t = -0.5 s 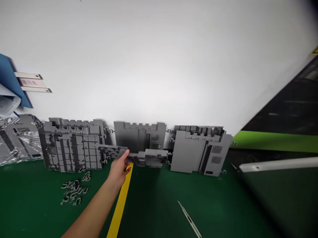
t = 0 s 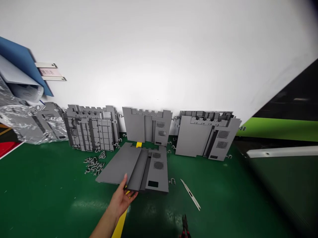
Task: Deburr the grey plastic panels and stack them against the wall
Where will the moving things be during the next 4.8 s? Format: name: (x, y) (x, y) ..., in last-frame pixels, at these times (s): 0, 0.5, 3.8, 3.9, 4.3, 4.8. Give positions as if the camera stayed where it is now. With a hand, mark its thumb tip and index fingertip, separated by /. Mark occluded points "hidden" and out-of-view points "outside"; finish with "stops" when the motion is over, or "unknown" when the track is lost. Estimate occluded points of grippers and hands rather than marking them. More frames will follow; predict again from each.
grey plastic panel with vents: (137, 169) (140, 195) (138, 191) stops
red and black cutting pliers: hidden outside (181, 234) (181, 233) stops
small grey plastic hook: (172, 181) (177, 215) (180, 221) (179, 220) stops
small grey plastic hook: (169, 151) (171, 163) stops
left hand: (128, 176)/(129, 179) (132, 219)/(131, 221) (105, 202)/(101, 213) stops

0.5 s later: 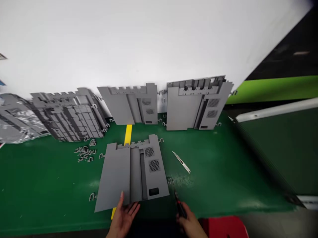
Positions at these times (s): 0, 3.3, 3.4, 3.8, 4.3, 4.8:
red and black cutting pliers: (179, 206) (173, 195) stops
left hand: (126, 193)/(128, 194) (101, 184)/(101, 193) stops
right hand: (179, 218)/(175, 203) (173, 198)/(174, 201) (173, 198)/(173, 202) (174, 200)/(173, 204) (175, 203)/(175, 199) (173, 199)/(173, 200)

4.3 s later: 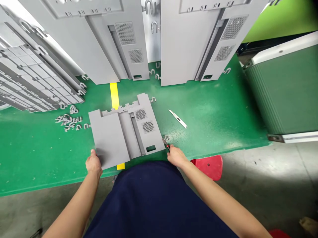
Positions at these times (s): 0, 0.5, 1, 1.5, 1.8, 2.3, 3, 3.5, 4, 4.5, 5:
grey plastic panel with vents: (126, 131) (125, 131) (126, 132) (126, 134) (122, 134) (122, 134) (126, 137) stops
red and black cutting pliers: (167, 146) (167, 146) (168, 145) (173, 147) (152, 160) (147, 157) (163, 127) (152, 110) (153, 109) (153, 111) (152, 108)
small grey plastic hook: (166, 138) (167, 137) (166, 136) (171, 136) (147, 148) (121, 138) (45, 138) stops
left hand: (93, 150)/(99, 155) (93, 150)/(99, 155) (92, 150)/(98, 155) (94, 148)/(92, 151) (129, 145)/(135, 150) (111, 138)/(113, 141) (92, 155)/(96, 158) (94, 151)/(97, 156) stops
right hand: (169, 153)/(169, 150) (168, 151)/(168, 151) (168, 151)/(168, 152) (167, 152)/(170, 156) (152, 165)/(156, 167) (152, 163)/(151, 161) (161, 135)/(161, 135) (146, 109)/(152, 117) (145, 108)/(152, 117) (145, 109)/(152, 117) (145, 106)/(152, 114)

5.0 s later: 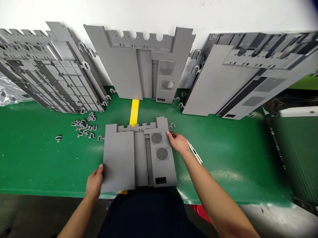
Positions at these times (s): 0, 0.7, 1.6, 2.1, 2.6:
small grey plastic hook: (173, 126) (173, 126) (173, 126) (172, 126) (179, 130)
right hand: (167, 131)/(170, 140) (166, 131)/(169, 140) (167, 129)/(170, 140) (169, 129)/(170, 141) (174, 135)/(175, 146)

